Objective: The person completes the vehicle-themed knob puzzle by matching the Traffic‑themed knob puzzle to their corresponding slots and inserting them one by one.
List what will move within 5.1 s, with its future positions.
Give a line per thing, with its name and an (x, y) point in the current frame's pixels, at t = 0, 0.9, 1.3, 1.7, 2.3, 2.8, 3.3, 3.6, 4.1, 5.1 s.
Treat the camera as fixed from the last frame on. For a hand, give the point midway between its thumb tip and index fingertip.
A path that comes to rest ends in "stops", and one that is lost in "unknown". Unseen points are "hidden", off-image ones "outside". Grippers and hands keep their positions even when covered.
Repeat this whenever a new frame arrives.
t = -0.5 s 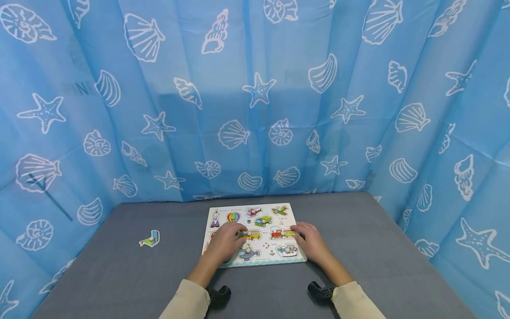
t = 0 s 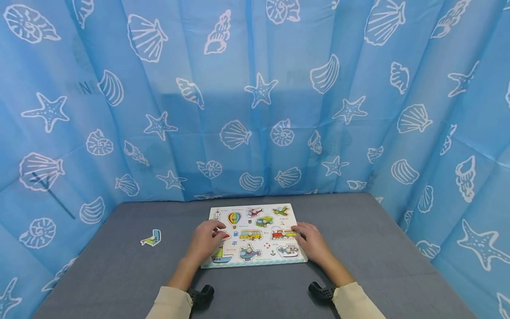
green and blue sailboat puzzle piece: (151, 238) (151, 238) (152, 238) (152, 238) (153, 237) (154, 236) (160, 236) (164, 235) (174, 233) (205, 244)
left hand: (230, 231) (190, 233) (176, 235) (168, 237) (157, 238) (158, 240) (162, 240) (167, 238) (178, 236) (209, 246)

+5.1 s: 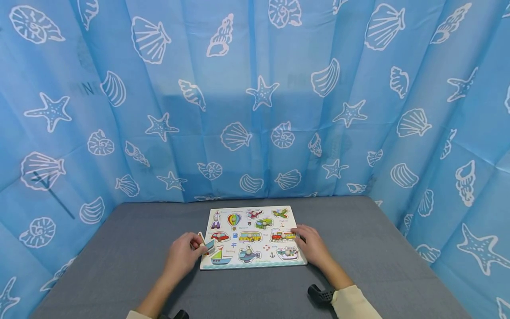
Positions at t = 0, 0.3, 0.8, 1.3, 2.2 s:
green and blue sailboat puzzle piece: (205, 245) (210, 251) (218, 252) stops
left hand: (209, 247) (214, 250) (221, 253) (224, 257) (227, 255)

